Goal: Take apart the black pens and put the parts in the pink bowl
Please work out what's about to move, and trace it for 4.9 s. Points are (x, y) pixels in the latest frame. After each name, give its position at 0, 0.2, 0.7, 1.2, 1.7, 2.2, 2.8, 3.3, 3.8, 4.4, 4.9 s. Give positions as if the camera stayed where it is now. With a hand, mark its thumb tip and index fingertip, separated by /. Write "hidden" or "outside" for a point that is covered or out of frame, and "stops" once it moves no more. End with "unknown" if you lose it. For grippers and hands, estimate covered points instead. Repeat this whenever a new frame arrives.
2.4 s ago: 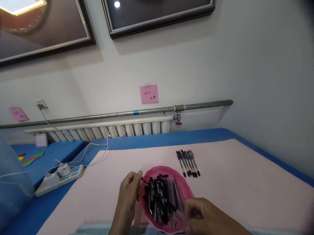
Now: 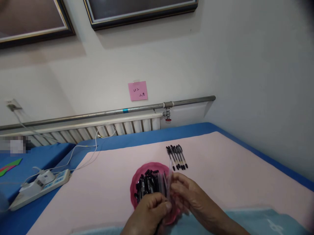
black pen with clear barrel: (169, 184) (172, 186) (171, 188) (172, 191) (172, 185) (177, 180) (169, 193) hidden hidden hidden hidden
black ink refill: hidden hidden hidden hidden hidden (143, 226) (145, 222) (157, 228) hidden hidden hidden
black pen with clear barrel: (183, 156) (183, 156) (183, 156) (183, 156) (183, 156) (183, 156) (183, 156) (183, 156) (183, 156) (183, 154) (160, 206)
left hand: (175, 201)/(169, 214) (176, 201)/(171, 215) (176, 201)/(172, 215) (173, 203)/(173, 217) (178, 203)/(173, 215) (161, 195)/(158, 205) (155, 188)/(154, 182) (144, 175)/(144, 184) (141, 185)/(146, 183) (147, 180)/(148, 181) (132, 169)/(131, 181)
right hand: (170, 182)/(171, 184) (170, 184)/(174, 186) (170, 185)/(166, 179) (174, 188)/(167, 174) (169, 184)/(172, 186) (175, 173)/(171, 169) (170, 188)/(168, 191) outside (180, 173)/(180, 179) (188, 160)/(183, 160) (177, 219)/(171, 219)

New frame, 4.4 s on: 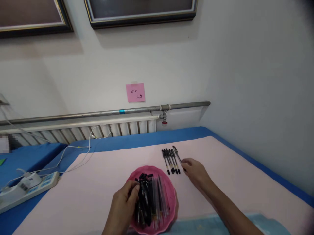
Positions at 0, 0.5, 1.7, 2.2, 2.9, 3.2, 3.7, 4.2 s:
black pen with clear barrel: (179, 157) (153, 213) (150, 205) (150, 205) (150, 206) (156, 211) (173, 208) (165, 204)
black ink refill: hidden hidden hidden hidden hidden hidden (137, 190) (145, 201)
left hand: (141, 184)/(142, 186) (126, 172)/(124, 185) (139, 179)/(143, 182) (139, 179)/(144, 183) (141, 179)/(145, 184) (136, 175)/(130, 189) (123, 171)/(117, 185) (146, 180)/(142, 195)
right hand: (183, 164)/(179, 164) (170, 226)/(164, 227) (154, 219)/(156, 223) (155, 208)/(150, 217) (155, 212)/(154, 221) (163, 222)/(165, 217) (185, 219)/(185, 217) (169, 218)/(170, 210)

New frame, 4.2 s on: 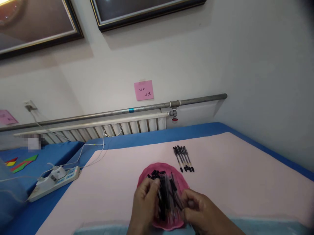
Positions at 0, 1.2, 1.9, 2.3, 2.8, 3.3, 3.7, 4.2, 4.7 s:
black pen with clear barrel: (181, 201) (182, 198) (171, 206) (167, 220) (184, 190) (190, 192) (187, 188) (189, 192) (192, 191)
left hand: (159, 177)/(156, 192) (159, 191)/(163, 194) (164, 180)/(164, 191) (148, 171)/(144, 181) (187, 211)/(187, 217) (189, 212)/outside (190, 205)/(186, 219) (184, 199)/(185, 215) (183, 198)/(185, 216)
right hand: (185, 215)/(185, 208) (177, 199)/(179, 198) (174, 222)/(178, 225) outside (179, 188)/(182, 197) (187, 194)/(183, 198) (183, 190)/(179, 191) (188, 187)/(183, 185) (191, 190)/(184, 187)

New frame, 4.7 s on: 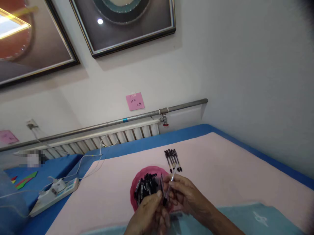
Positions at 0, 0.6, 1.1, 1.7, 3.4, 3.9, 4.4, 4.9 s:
black pen with clear barrel: (178, 160) (178, 160) (178, 160) (178, 159) (156, 200) stops
left hand: (162, 190)/(167, 207) (156, 188)/(153, 198) (147, 186)/(149, 186) (145, 193)/(149, 186) (147, 179)/(151, 181) (145, 178)/(149, 182) stops
right hand: (168, 182)/(165, 181) (169, 176)/(170, 181) (179, 169)/(175, 170) (182, 165)/(180, 163) (162, 215)/(164, 212) (155, 210)/(157, 217) (157, 198)/(153, 206) (156, 203)/(158, 209)

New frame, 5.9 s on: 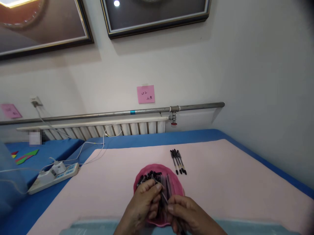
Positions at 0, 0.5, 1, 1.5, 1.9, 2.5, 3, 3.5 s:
black pen with clear barrel: (169, 205) (178, 196) (180, 185) (180, 186) (179, 187) (176, 189) hidden hidden
left hand: (162, 182)/(162, 188) (155, 180)/(153, 189) (180, 205)/(176, 215) (180, 201)/(176, 214) (179, 201)/(178, 215) (153, 180)/(151, 193) (148, 185)/(149, 192) (145, 182)/(145, 179)
right hand: (167, 206)/(169, 212) (175, 190)/(178, 198) (176, 184)/(181, 193) (178, 185)/(180, 193) (178, 184)/(177, 187) (173, 184)/(172, 185) (171, 177)/(171, 180) (180, 163)/(182, 162)

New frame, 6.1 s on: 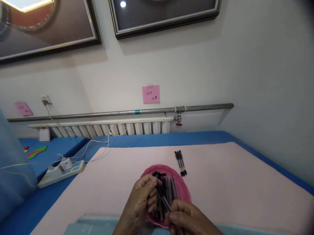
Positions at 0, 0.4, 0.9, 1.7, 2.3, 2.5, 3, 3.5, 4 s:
black pen with clear barrel: (167, 205) (167, 203) (168, 207) (181, 212) (179, 203) (186, 200) (184, 198) (171, 211) (171, 193)
black ink refill: hidden hidden hidden hidden (146, 182) (140, 185) (160, 201) hidden hidden
left hand: (157, 176)/(159, 184) (157, 177)/(159, 184) (156, 175)/(156, 183) (165, 182)/(163, 190) (135, 165)/(128, 176) (130, 164)/(125, 176) (157, 176)/(152, 188) (163, 180)/(160, 193) (151, 182)/(147, 189)

